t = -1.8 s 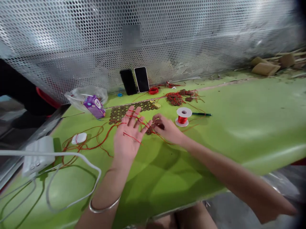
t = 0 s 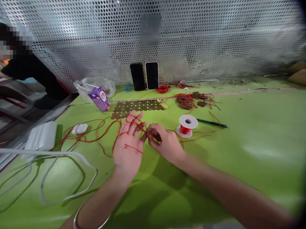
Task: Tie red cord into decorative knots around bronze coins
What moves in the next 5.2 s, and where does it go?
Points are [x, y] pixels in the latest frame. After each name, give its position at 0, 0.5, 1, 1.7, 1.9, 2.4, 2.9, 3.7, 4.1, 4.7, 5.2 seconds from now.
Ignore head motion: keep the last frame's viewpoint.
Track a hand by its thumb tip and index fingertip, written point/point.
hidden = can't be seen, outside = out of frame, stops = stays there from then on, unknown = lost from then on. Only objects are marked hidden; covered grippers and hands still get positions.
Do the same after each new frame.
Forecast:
left hand: [127, 127]/[132, 110] [130, 126]/[136, 110] [135, 123]/[142, 114] [131, 123]/[139, 114] [126, 122]/[133, 112] [129, 124]/[134, 111] [129, 125]/[135, 116] [129, 124]/[136, 114] [131, 126]/[138, 117] [137, 125]/[145, 120] [136, 127]/[142, 120]
right hand: [151, 136]/[148, 133] [150, 136]/[149, 133] [154, 134]/[154, 132] [154, 136]/[152, 134] [153, 137]/[151, 136] [154, 133]/[151, 129] [149, 135]/[149, 135] [148, 135]/[148, 131] [150, 130]/[150, 130] [150, 131]/[149, 131] [154, 127]/[152, 128]

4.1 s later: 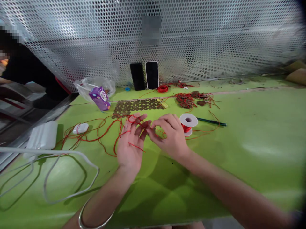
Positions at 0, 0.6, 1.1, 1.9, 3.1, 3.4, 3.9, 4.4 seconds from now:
red knotting cord: [139, 124] [143, 126] [143, 125] [141, 124] [146, 127] [145, 124] [148, 126] [147, 125]
left hand: [133, 124]/[139, 116] [138, 124]/[146, 119] [138, 125]/[143, 119] [134, 123]/[141, 112] [141, 124]/[148, 126] [136, 122]/[146, 117] [151, 126]/[156, 117] [144, 126]/[149, 125]
right hand: [151, 128]/[151, 128] [151, 130]/[150, 130] [155, 126]/[153, 127] [158, 125]/[154, 122] [158, 126]/[156, 127] [159, 125]/[152, 119] [154, 125]/[152, 126] [158, 126]/[155, 128]

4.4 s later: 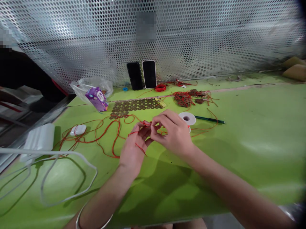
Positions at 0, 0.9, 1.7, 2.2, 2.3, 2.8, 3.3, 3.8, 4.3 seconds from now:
red knotting cord: [144, 125] [130, 118] [147, 127] [145, 130] [146, 130] [146, 132] [148, 134] [147, 129] [140, 122]
left hand: [141, 126]/[147, 125] [117, 119]/[121, 111] [139, 126]/[146, 125] [142, 129]/[149, 128] [143, 128]/[150, 127] [144, 136]/[147, 128] [150, 128]/[152, 128] [143, 123]/[148, 123] [128, 117]/[135, 108]
right hand: [156, 126]/[153, 128] [158, 128]/[161, 134] [157, 125]/[149, 121] [153, 128]/[147, 123] [153, 129]/[147, 123] [153, 130]/[147, 124] [152, 133]/[146, 126] [155, 127]/[147, 123] [157, 127]/[147, 120]

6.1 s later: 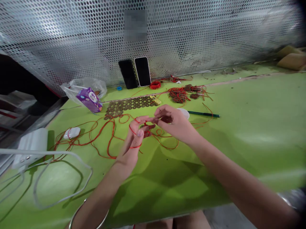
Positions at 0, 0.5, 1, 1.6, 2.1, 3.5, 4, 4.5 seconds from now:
red knotting cord: [139, 127] [134, 121] [137, 123] [139, 124] [131, 120] [149, 133] [140, 128] [133, 131]
white spool of red cord: [183, 115] [174, 116] [171, 116] [171, 116] [165, 111] [169, 112] [169, 112] [143, 106]
left hand: [143, 129]/[149, 120] [124, 121]/[134, 113] [124, 121]/[133, 115] [127, 124]/[136, 118] [108, 120]/[113, 116] [153, 136]/[153, 133] [138, 128]/[144, 123] [128, 135]/[132, 132]
right hand: [156, 122]/[156, 116] [156, 128]/[153, 126] [150, 128]/[150, 128] [148, 133]/[151, 134] [160, 120]/[160, 124] [160, 122]/[159, 127] [154, 130]/[146, 123] [160, 131]/[156, 128]

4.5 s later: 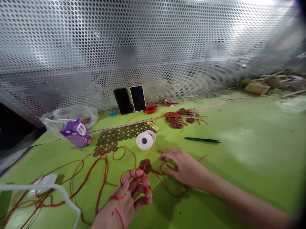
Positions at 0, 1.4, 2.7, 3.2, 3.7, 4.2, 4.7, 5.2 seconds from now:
red knotting cord: [137, 176] [125, 175] [124, 181] [129, 189] [117, 189] [135, 183] [131, 188] [139, 184]
white spool of red cord: [146, 140] [134, 152] stops
left hand: [131, 183]/[136, 177] [122, 178]/[125, 172] [127, 189]/[141, 174] [129, 208]/[137, 195] [118, 174]/[127, 164] [128, 181]/[135, 182] [127, 173]/[137, 173] [142, 186]/[151, 186]
right hand: [165, 166]/[160, 162] [136, 215]/[145, 198] [163, 145]/[164, 162] [161, 146]/[164, 161] [155, 169]/[163, 195] [149, 162]/[154, 176] [149, 174]/[153, 188] [151, 166]/[157, 177]

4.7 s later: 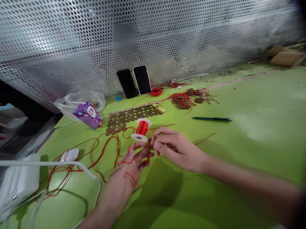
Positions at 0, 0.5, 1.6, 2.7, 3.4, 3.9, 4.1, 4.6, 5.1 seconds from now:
red knotting cord: [140, 157] [147, 155] [149, 156] [148, 151] [144, 152] [146, 150] [146, 150] [144, 148] [145, 152]
left hand: [135, 146]/[145, 146] [150, 156]/[158, 157] [137, 156]/[143, 144] [137, 152]/[143, 143] [142, 156]/[147, 149] [132, 151]/[140, 138] [132, 152]/[144, 142] [137, 152]/[144, 149] [146, 156]/[145, 153]
right hand: [155, 146]/[160, 157] [157, 141]/[163, 150] [154, 154]/[151, 158] [160, 145]/[153, 144] [155, 149]/[152, 152] [156, 147]/[152, 147] [153, 148]/[151, 145] [156, 150]/[152, 148] [157, 155]/[155, 154]

